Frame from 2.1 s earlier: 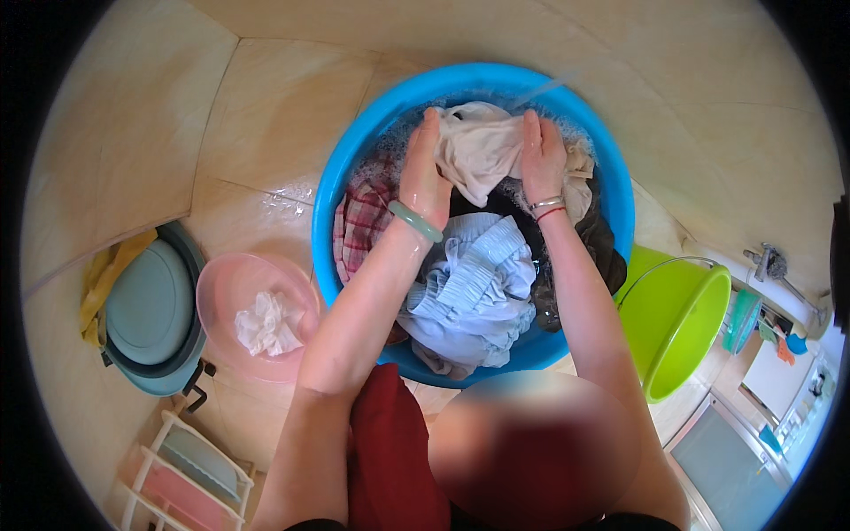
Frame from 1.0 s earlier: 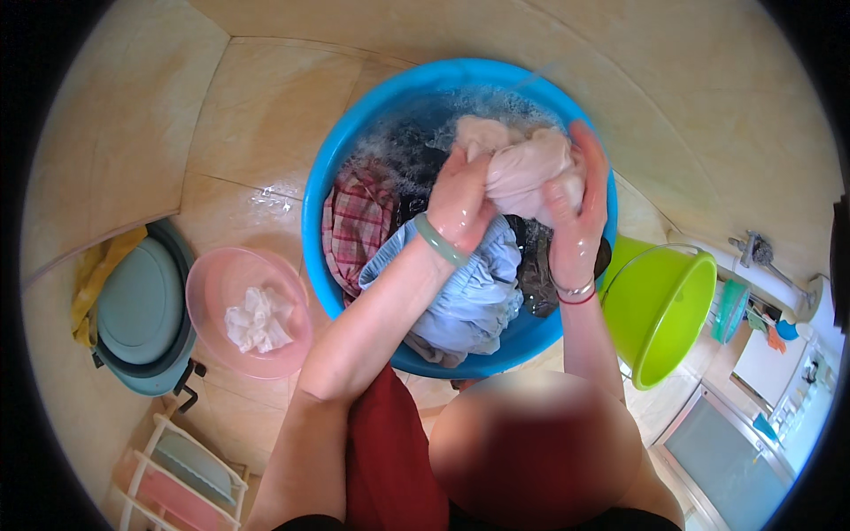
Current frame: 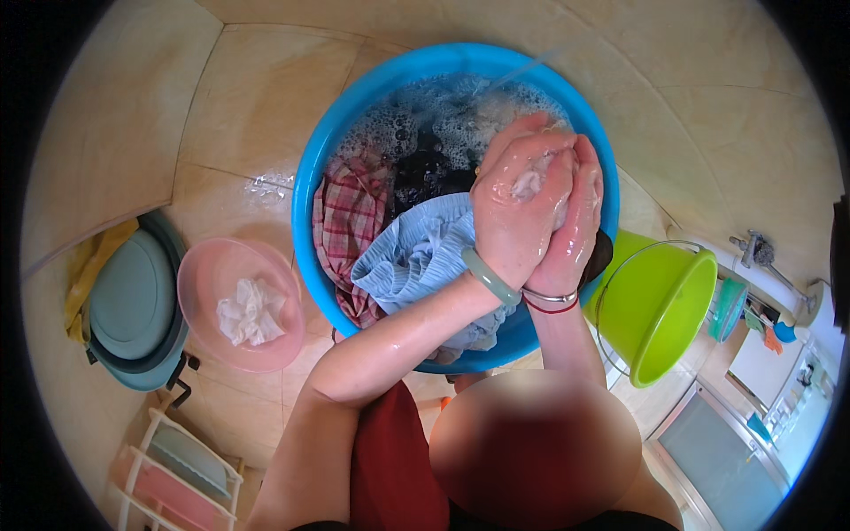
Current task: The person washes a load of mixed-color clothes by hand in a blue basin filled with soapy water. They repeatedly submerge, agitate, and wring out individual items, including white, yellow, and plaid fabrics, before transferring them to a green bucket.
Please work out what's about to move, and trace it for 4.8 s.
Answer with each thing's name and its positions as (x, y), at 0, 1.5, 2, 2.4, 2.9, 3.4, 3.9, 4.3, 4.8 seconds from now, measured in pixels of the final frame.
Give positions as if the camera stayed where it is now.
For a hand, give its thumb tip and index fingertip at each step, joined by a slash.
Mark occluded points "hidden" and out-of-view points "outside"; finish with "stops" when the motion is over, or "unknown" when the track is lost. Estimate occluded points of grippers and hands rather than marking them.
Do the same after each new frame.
white cloth: (542, 182) (556, 208) (627, 331) (699, 394) (699, 370) (667, 332) (676, 346) (676, 346) hidden
beige cloth: (528, 133) (528, 133) (528, 133) (528, 133) (528, 133) (528, 133) (528, 133) (514, 142) (470, 139)
left hand: (561, 163)/(562, 133) (514, 164)/(508, 135) (592, 200)/(590, 162) (668, 334)/(665, 248) (706, 344)/(711, 298) (697, 279)/(685, 258) (682, 249)/(665, 234) (498, 125)/(490, 119) (456, 123)/(458, 111)
right hand: (571, 176)/(571, 142) (581, 197)/(558, 139) (611, 274)/(607, 231) (696, 323)/(693, 294) (685, 350)/(684, 327) (653, 323)/(645, 307) (663, 322)/(670, 307) (544, 153)/(569, 124) (478, 151)/(485, 136)

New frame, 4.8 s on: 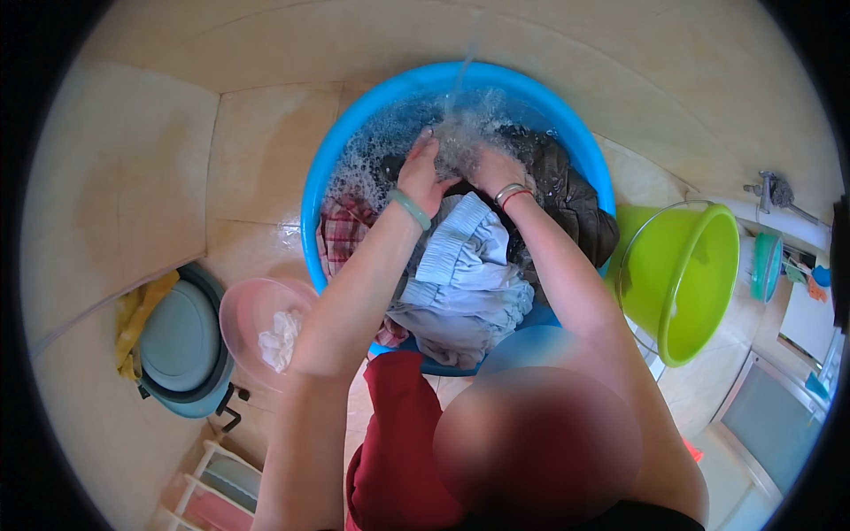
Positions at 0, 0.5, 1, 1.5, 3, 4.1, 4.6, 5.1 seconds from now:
beige cloth: (457, 153) (468, 155) (460, 157) (446, 147) (444, 143) (464, 163) (432, 141) (465, 166)
left hand: (435, 141)/(437, 129) (436, 123)/(454, 123) (432, 126)/(449, 124) (425, 135)/(420, 121) (450, 164)/(431, 120) (438, 117)/(451, 138) (414, 150)/(411, 133) (439, 144)/(444, 129)
right hand: (466, 162)/(471, 146) (416, 198)/(414, 167) (465, 115)/(471, 120) (468, 155)/(465, 139) (475, 154)/(473, 130) (473, 118)/(479, 133) (471, 142)/(481, 133) (483, 189)/(495, 174)

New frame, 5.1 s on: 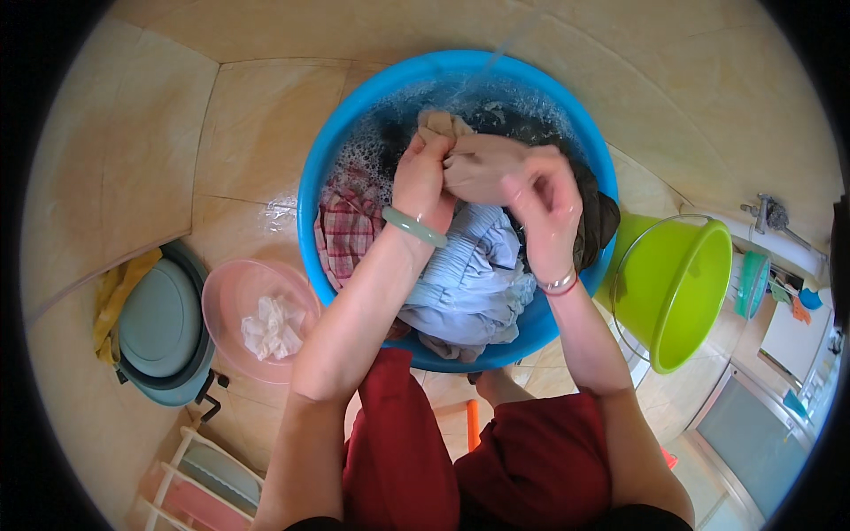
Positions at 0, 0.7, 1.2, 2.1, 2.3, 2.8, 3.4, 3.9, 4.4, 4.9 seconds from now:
beige cloth: (475, 159) (504, 175) (509, 159) (514, 183) (507, 180) (481, 170) (558, 214) (707, 297) (687, 308) (667, 287)
left hand: (450, 133)/(456, 119) (460, 132)/(483, 130) (555, 164)/(551, 141) (571, 236)/(540, 243) (537, 195)/(522, 210) (456, 152)/(426, 126) (500, 154)/(530, 154) (705, 236)/(691, 215) (712, 266)/(687, 249) (671, 287)/(663, 249)
right hand: (498, 185)/(510, 171) (506, 153)/(525, 119) (528, 133)/(485, 114) (520, 167)/(494, 157) (512, 160)/(502, 173) (539, 172)/(510, 120) (587, 231)/(579, 155) (676, 314)/(692, 242) (672, 300)/(669, 282) (678, 304)/(674, 291)

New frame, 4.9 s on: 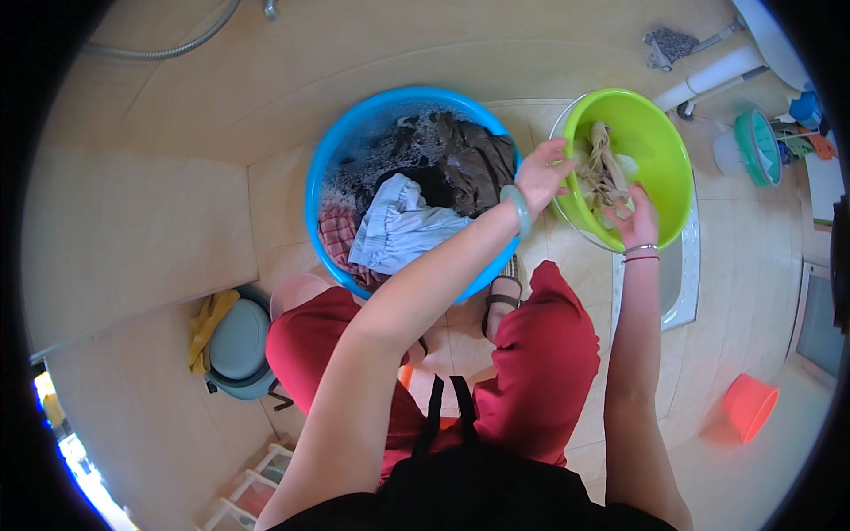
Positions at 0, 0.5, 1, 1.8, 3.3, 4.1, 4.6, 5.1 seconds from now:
beige cloth: (602, 173) (570, 172) (570, 172) (570, 172) (570, 172) (570, 172) hidden hidden
dark brown garment: (475, 165) (475, 165) (481, 169) (465, 100) (399, 153) (399, 153) (408, 165) (411, 157)
left hand: (569, 162)/(557, 140) (431, 238)/(428, 201) (427, 202)/(417, 181) (427, 142)/(384, 93) (207, 44)/(256, 23) (387, 153)/(379, 126) (402, 171)/(398, 153) (404, 173)/(399, 153)
right hand: (629, 184)/(630, 178) (465, 179)/(458, 140) (488, 161)/(467, 140) (484, 56)/(446, 12) outside (407, 159)/(412, 118) (415, 169)/(419, 149) (429, 166)/(423, 149)

